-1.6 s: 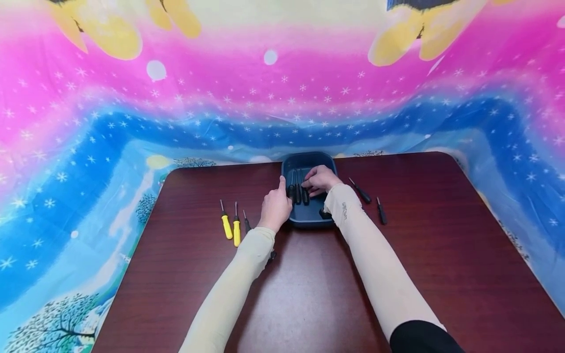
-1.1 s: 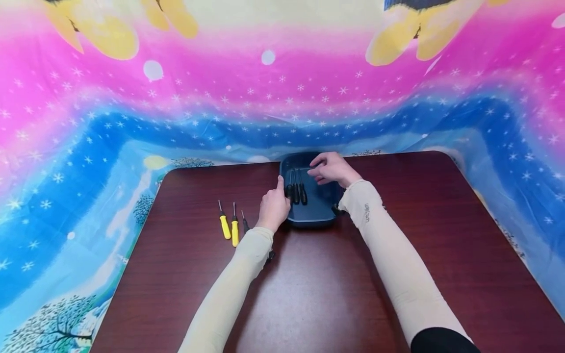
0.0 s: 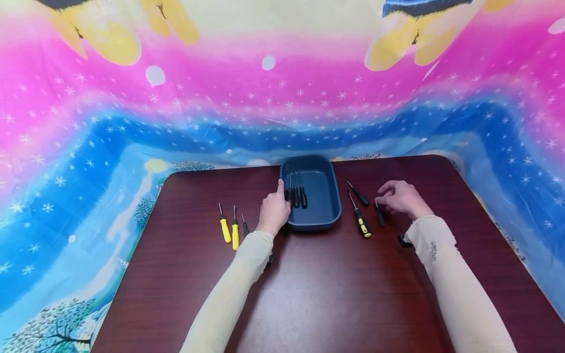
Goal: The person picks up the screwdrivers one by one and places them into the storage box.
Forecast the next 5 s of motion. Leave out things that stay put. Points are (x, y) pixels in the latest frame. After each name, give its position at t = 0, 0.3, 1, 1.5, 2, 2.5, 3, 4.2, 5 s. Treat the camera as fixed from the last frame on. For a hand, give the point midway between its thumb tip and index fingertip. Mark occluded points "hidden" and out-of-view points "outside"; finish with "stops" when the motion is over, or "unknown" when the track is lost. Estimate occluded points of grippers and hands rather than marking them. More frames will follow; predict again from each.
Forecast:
black and yellow screwdriver: (360, 221) (360, 221) (360, 220) (360, 220) (357, 206) (349, 196) (332, 183) (310, 184) (309, 190)
right hand: (380, 197) (376, 204) (359, 216) (358, 215) (356, 201) (347, 189) (331, 176) (310, 178) (309, 184)

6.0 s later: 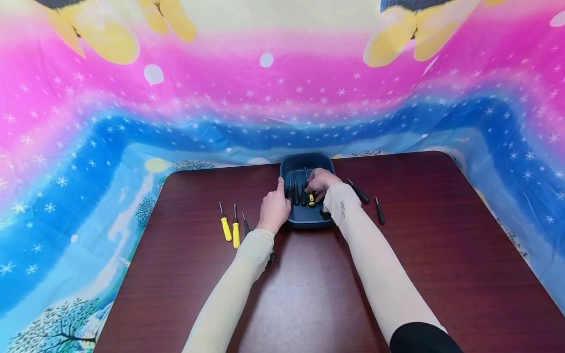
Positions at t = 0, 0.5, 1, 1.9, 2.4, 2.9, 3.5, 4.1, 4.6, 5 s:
right hand: (310, 188) (312, 188) (311, 188) (309, 185) (308, 184) (309, 183) (316, 175) (327, 173) (334, 172) (334, 169)

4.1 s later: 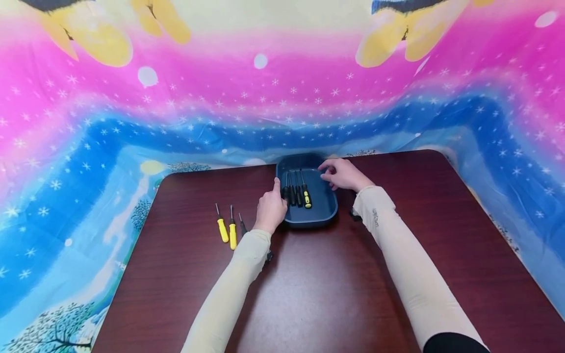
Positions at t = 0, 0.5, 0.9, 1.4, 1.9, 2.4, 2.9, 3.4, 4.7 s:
small black screwdriver: (375, 211) (375, 211) (375, 211) (375, 211) (375, 211) (375, 211) (376, 211) (374, 208) (341, 192)
right hand: (323, 173) (329, 171) (329, 169) (330, 169) (329, 170) (369, 182) (376, 207) (376, 206) (342, 187)

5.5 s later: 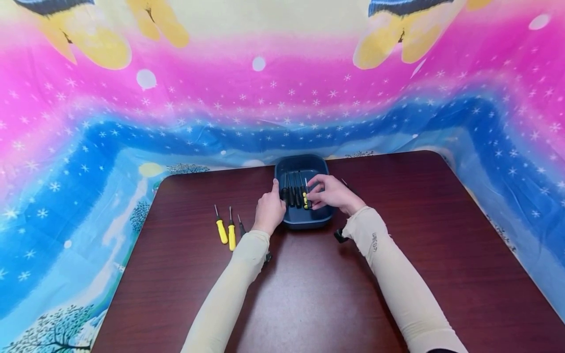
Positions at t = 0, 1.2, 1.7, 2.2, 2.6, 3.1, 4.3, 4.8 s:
small black screwdriver: (309, 196) (291, 211) stops
black screwdriver: (345, 183) (345, 183) (345, 183) (345, 183) (345, 183) (345, 183) (353, 192) (348, 191)
right hand: (310, 192) (294, 213) (293, 215) (293, 214) (302, 202) (345, 179) (356, 192) (351, 187)

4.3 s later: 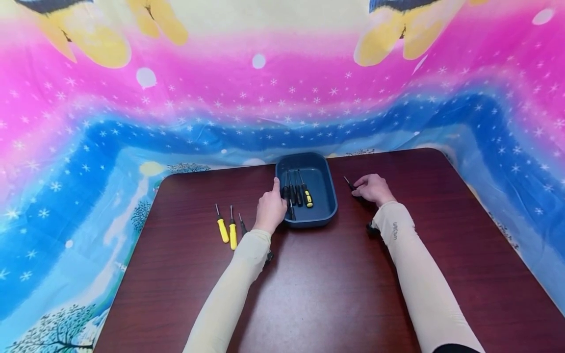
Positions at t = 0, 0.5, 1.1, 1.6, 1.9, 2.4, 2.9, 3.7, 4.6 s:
black screwdriver: (355, 190) (350, 189) (346, 184) (335, 185) (324, 188) (308, 196) (302, 201) (299, 209) (299, 210)
right hand: (357, 190) (352, 185) (350, 180) (338, 181) (328, 183) (311, 191) (304, 199) (303, 205) (311, 195)

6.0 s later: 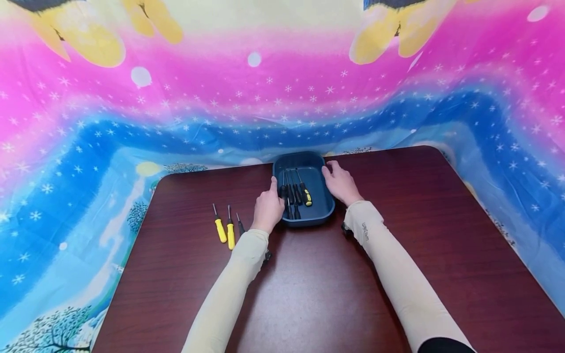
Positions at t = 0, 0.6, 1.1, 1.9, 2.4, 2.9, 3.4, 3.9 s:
yellow screwdriver: (219, 227) (219, 227) (219, 227) (219, 227) (220, 226) (220, 226) (218, 226) (223, 213)
left hand: (281, 187) (281, 187) (281, 187) (224, 200) (217, 222) (221, 224) (218, 225) (224, 212)

